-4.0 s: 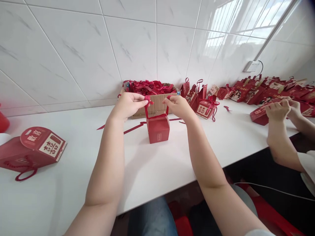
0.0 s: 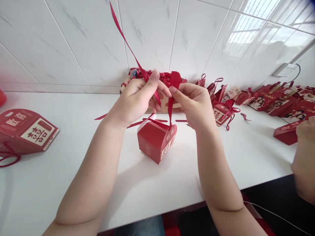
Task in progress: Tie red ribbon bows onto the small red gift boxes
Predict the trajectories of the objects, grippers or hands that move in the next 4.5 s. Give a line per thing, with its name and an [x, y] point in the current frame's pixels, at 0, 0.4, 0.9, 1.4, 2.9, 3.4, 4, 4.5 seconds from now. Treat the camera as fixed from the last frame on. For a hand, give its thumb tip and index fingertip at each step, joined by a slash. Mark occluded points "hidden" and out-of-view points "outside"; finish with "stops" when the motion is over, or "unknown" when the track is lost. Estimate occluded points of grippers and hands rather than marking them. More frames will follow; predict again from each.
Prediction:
small red gift box: [157, 141] [158, 137] [159, 141] [157, 143] [161, 145] [168, 149] stops
red satin ribbon: [165, 92] [175, 99] [176, 97] [181, 94] [165, 77] [172, 89] [172, 101] [173, 107]
left hand: [166, 67]/[170, 98] [165, 69]/[165, 101] [160, 59]/[166, 85] [165, 64]/[162, 83] [173, 73]/[172, 76] [182, 84]/[180, 84] [164, 94]/[173, 83] unknown
right hand: [169, 86]/[168, 97] [174, 85]/[172, 89] [180, 82]/[176, 86] [183, 79]/[178, 82] [193, 73]/[187, 78] [170, 93]/[173, 110] [183, 75]/[168, 110] [183, 77]/[163, 100]

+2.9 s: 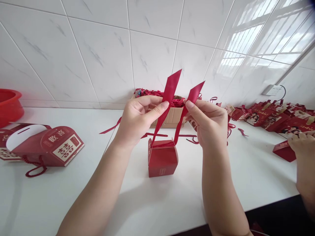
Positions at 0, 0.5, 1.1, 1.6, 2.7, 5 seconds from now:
small red gift box: [163, 159] [168, 162] [168, 162] [167, 162] [166, 158] [159, 158]
red satin ribbon: [166, 105] [172, 113] [172, 121] [173, 126] [167, 127] [163, 151]
left hand: [172, 103]/[171, 103] [179, 111]/[178, 110] [165, 116]/[173, 108] unknown
right hand: [187, 103]/[183, 105] [170, 117]/[173, 129] [179, 104]/[169, 129] [180, 104]/[165, 120] [181, 128]/[182, 142] [201, 155]/[199, 170]

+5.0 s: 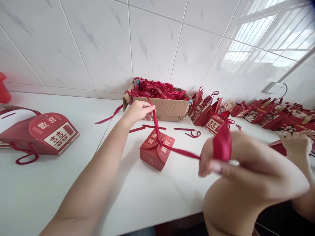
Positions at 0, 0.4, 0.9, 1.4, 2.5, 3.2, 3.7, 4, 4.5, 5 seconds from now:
small red gift box: [157, 150] [164, 147] [174, 157] [172, 152] [168, 151] stops
red satin ribbon: [161, 143] [165, 135] [176, 144] [176, 141] [169, 138] stops
left hand: [157, 107]/[155, 112] [177, 105]/[174, 107] [184, 103]/[184, 105] [179, 95]/[179, 99] [166, 152]/[167, 136] [163, 142]/[162, 142] [162, 142]/[162, 142] [166, 135]/[165, 136] [164, 139]/[164, 141] [165, 139]/[163, 139]
right hand: [206, 147]/[200, 163] [205, 85]/[190, 85] [238, 81]/[212, 83] [253, 82]/[217, 83] [176, 143]/[173, 137] [167, 152]/[166, 132] [167, 154]/[167, 137] [167, 151]/[168, 134] stops

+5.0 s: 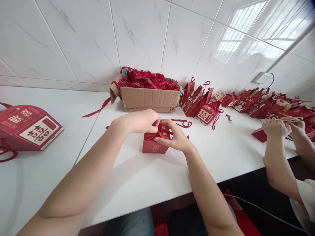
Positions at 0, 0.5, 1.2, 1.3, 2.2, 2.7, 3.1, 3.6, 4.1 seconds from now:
red satin ribbon: [159, 130] [162, 129] [160, 129] [160, 129] [158, 126] [156, 123] stops
left hand: [154, 129]/[152, 130] [155, 128]/[155, 130] [156, 129]/[154, 131] [155, 128]/[153, 130] [153, 126]/[150, 126] [151, 121]/[156, 118] [153, 119]/[154, 121] [152, 120]/[151, 121] [149, 117]/[149, 118]
right hand: [155, 140]/[157, 126] [157, 138]/[159, 127] [156, 139]/[158, 126] [156, 139]/[157, 125] [155, 140]/[158, 125] [156, 139]/[159, 125] [161, 131]/[165, 132] [160, 134]/[161, 135] [159, 137]/[160, 136]

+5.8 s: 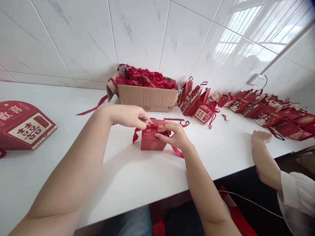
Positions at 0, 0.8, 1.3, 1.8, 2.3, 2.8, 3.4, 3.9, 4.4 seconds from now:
red satin ribbon: [154, 128] [155, 130] [160, 127] [154, 126] [154, 126] [154, 122] [153, 121] [155, 125] [155, 127]
right hand: [157, 135]/[161, 137] [157, 136]/[160, 137] [157, 136]/[159, 137] [157, 135]/[161, 135] [157, 134]/[166, 136] [164, 130]/[156, 124] [166, 131]/[156, 128] [167, 132]/[159, 126] [183, 118]/[179, 121]

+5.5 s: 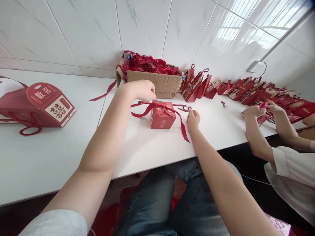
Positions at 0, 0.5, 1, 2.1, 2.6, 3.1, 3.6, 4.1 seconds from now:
red satin ribbon: [163, 108] [163, 108] [162, 105] [165, 109] [167, 112] [168, 112] [177, 105] [179, 106]
left hand: [151, 102]/[153, 100] [156, 102]/[154, 101] [159, 100]/[157, 100] [161, 109]/[155, 108] [161, 112]/[155, 110] [161, 116]/[156, 110] [177, 108]/[172, 108] [175, 105]/[172, 105]
right hand: [191, 109]/[187, 113] [189, 107]/[186, 111] [183, 103]/[181, 106] [172, 109]/[179, 117] [177, 104]/[176, 118] [184, 105]/[186, 113] [183, 105]/[179, 106] [189, 104]/[180, 101]

